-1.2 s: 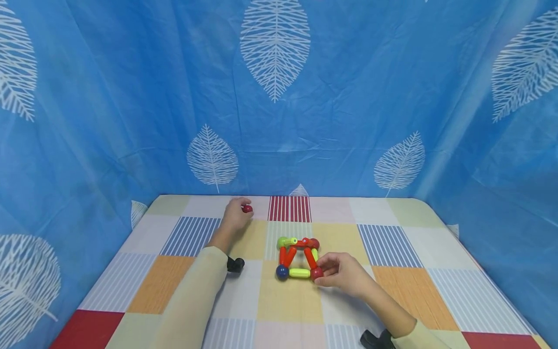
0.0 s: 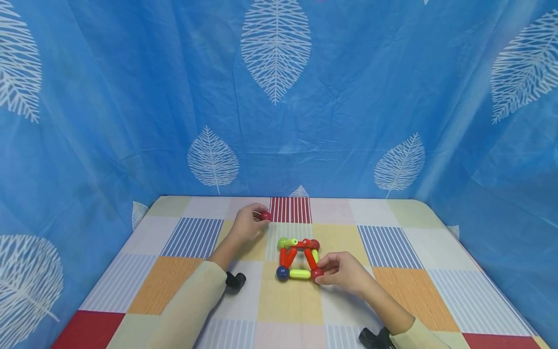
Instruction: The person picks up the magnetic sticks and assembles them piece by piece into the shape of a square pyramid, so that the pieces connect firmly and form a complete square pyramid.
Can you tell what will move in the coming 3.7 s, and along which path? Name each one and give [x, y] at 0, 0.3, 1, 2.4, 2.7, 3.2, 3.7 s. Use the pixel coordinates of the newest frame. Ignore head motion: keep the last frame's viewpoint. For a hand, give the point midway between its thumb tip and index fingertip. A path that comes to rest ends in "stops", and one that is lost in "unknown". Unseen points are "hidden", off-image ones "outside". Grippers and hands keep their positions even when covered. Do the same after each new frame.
red magnetic ball: [266, 216] [276, 224] [296, 237] [300, 244] stops
left hand: [270, 217] [282, 225] [301, 238] [306, 248] [306, 248] [297, 251] [292, 269]
right hand: [318, 278] [318, 278] [318, 277] [314, 270] [313, 268] [314, 258] [313, 251]

